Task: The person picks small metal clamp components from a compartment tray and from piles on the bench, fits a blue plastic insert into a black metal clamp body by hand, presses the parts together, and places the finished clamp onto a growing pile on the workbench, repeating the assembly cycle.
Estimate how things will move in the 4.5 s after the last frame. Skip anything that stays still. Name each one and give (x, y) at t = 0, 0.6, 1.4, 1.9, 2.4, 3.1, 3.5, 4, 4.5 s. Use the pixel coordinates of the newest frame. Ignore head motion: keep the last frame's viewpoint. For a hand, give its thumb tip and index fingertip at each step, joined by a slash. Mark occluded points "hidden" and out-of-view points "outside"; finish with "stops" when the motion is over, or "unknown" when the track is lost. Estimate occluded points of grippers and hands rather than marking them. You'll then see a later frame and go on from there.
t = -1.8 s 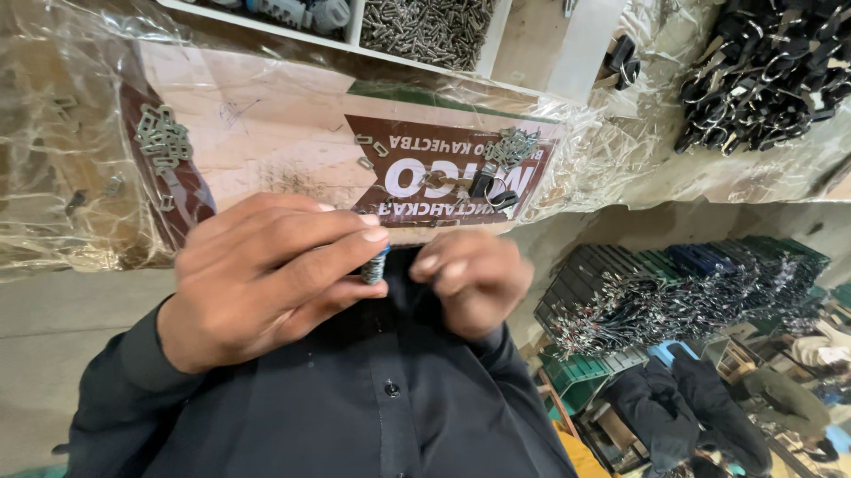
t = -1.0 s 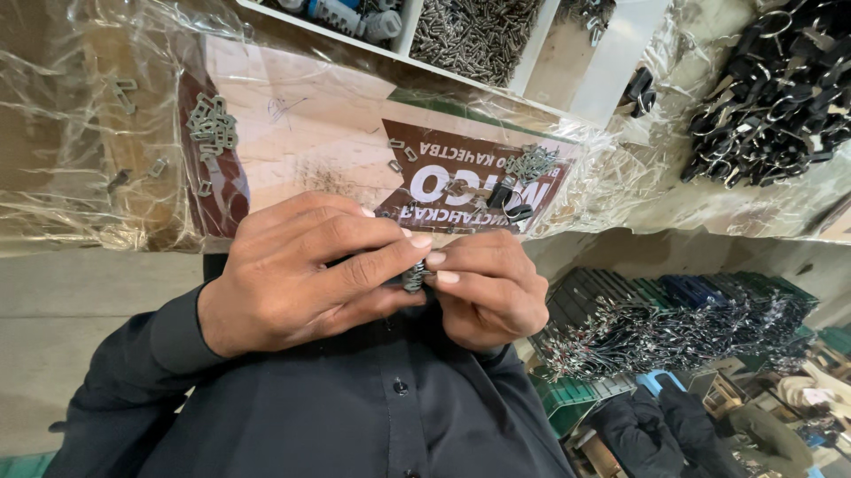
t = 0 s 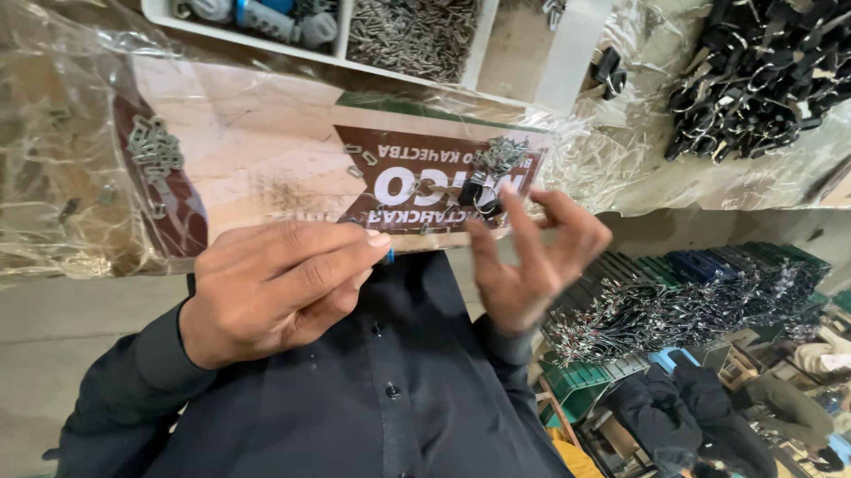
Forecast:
grey lock cylinder with blue cap: (386, 258) (416, 253) (405, 259) hidden hidden hidden hidden hidden hidden
black-headed keys on a ring: (479, 195) (466, 245) (440, 247) hidden hidden hidden hidden hidden hidden
left hand: (357, 271)/(379, 241) (397, 269)/(411, 238) (388, 264)/(394, 236) (329, 256)/(294, 230) (291, 219)/(261, 205) (357, 228)/(347, 217) (358, 230)/(350, 215) (364, 246)/(373, 222) (335, 237)/(343, 183)
right hand: (467, 214)/(503, 188) (469, 252)/(488, 235) (446, 249)/(456, 226) (537, 190)/(537, 157) (449, 229)/(459, 213) (421, 213)/(456, 175) (394, 232)/(443, 162) (474, 299)/(488, 259) (410, 250)/(426, 239)

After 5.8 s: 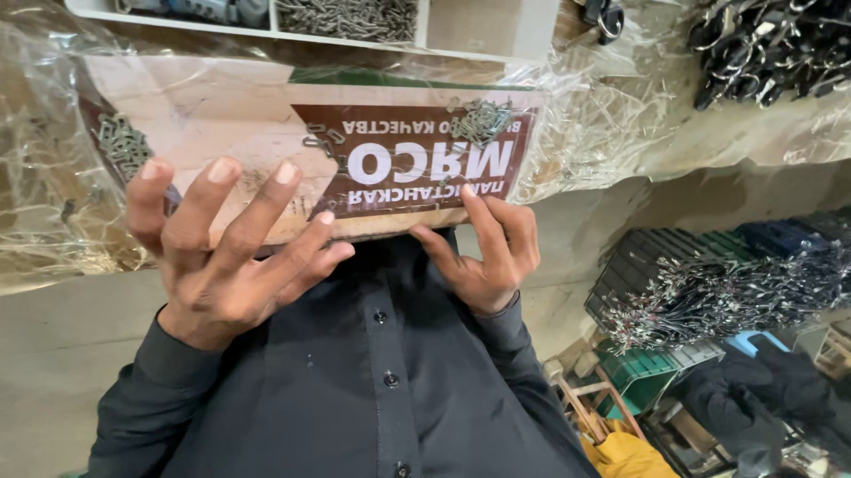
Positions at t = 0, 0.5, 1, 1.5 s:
left hand: (335, 255)/(317, 224) (348, 251)/(308, 179) (336, 258)/(293, 185) (169, 238)/(118, 195)
right hand: (416, 223)/(469, 190) (407, 227)/(465, 181) (405, 228)/(443, 185) (198, 249)/(174, 174)

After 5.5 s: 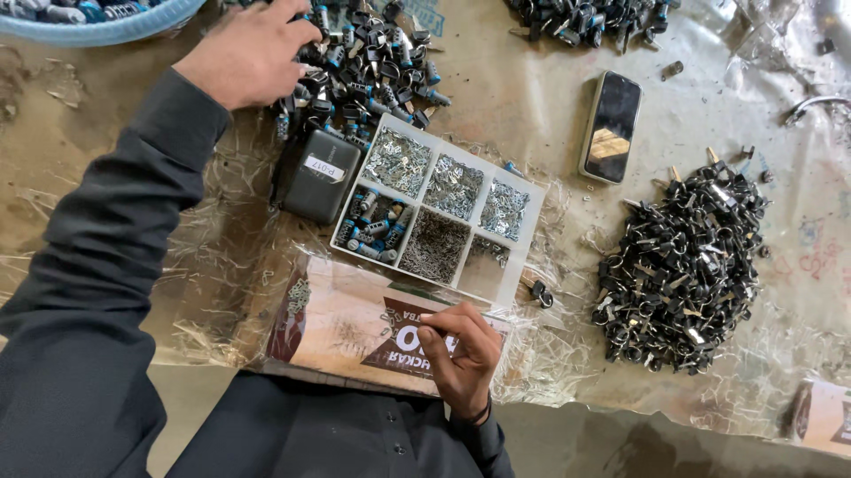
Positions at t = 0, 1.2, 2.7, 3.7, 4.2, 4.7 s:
grey lock cylinder with blue cap: hidden (405, 219) (449, 340) (385, 271) (417, 315) (424, 326)
black-headed keys on a ring: hidden (434, 249) (461, 339) (551, 339) (470, 342) (454, 331)
left hand: (314, 65)/(333, 26) (402, 238)/(404, 216) (426, 341)/(449, 329) (370, 271)/(381, 253) (409, 323)/(425, 300) (409, 331)/(426, 314)
right hand: (423, 328)/(428, 319) (436, 323)/(477, 296) (467, 348)/(477, 333) (563, 355)/(565, 338) (471, 350)/(475, 335) (453, 338)/(453, 328)

